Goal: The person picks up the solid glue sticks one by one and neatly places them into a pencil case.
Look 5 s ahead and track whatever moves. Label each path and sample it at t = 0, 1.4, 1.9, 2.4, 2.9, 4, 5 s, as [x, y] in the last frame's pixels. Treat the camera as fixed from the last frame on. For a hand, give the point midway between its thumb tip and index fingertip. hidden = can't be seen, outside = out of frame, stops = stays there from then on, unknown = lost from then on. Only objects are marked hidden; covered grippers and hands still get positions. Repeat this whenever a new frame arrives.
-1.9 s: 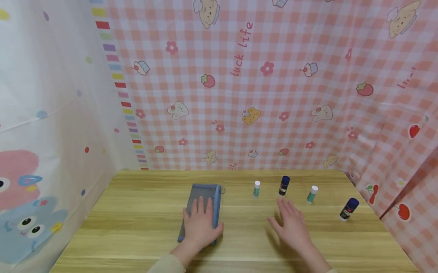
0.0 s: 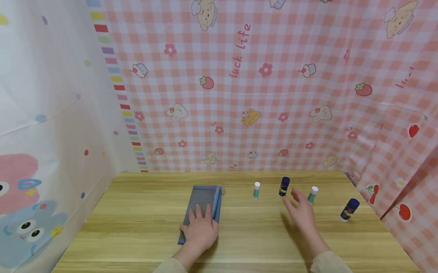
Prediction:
dark blue glue stick: [284, 187] [284, 187] [284, 192] [280, 195] [263, 198] [233, 205] [222, 208]
right hand: [285, 190] [282, 183] [282, 186] [277, 189] [260, 191] [232, 197] [222, 199]

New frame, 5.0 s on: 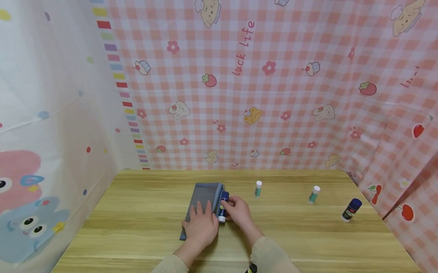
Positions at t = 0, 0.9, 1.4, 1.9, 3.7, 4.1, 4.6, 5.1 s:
dark blue glue stick: [223, 206] [197, 206] stops
right hand: [223, 197] [225, 201] [242, 201] [260, 197] [322, 195] [339, 192] [349, 193] [351, 193]

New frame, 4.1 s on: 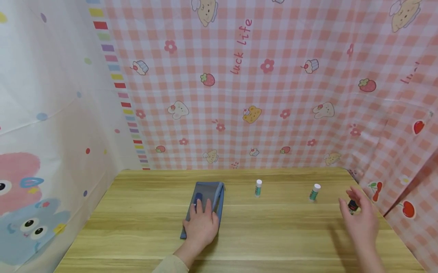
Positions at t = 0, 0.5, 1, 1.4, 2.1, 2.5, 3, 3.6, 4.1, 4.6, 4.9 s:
dark blue glue stick: [352, 207] [352, 207] [352, 207] [352, 207] [352, 208] [351, 209] [343, 207] [329, 205] [310, 204] [291, 205] [281, 206]
right hand: [339, 190] [349, 191] [352, 191] [350, 196] [347, 200] [347, 201] [340, 199] [325, 196] [307, 194] [289, 194] [279, 195]

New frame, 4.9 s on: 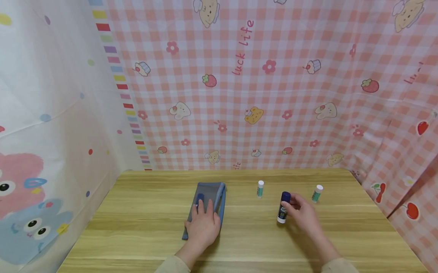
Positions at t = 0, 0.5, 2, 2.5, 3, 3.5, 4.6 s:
dark blue glue stick: [283, 207] [267, 208] [236, 209] [226, 209] [224, 210] [205, 206] [205, 206]
right hand: [281, 196] [264, 196] [234, 197] [225, 197] [223, 198] [224, 199] [246, 198]

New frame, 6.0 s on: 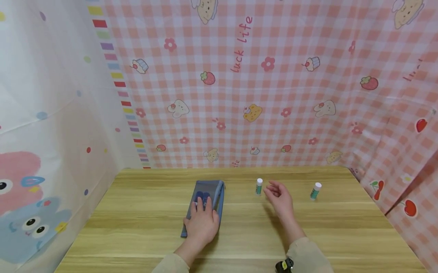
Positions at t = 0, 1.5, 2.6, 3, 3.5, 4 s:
green and white glue stick: [259, 187] [258, 188] [245, 193] [237, 197] [231, 201] [225, 204]
right hand: [264, 183] [255, 183] [243, 186] [237, 188] [230, 192] [224, 196]

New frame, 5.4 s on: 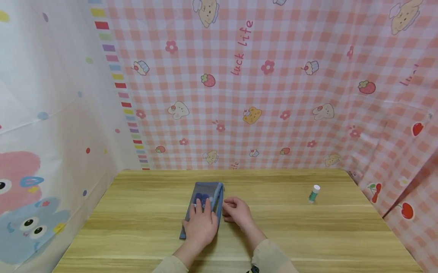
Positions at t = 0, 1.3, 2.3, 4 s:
right hand: [222, 200] [258, 198] [298, 199] [310, 187]

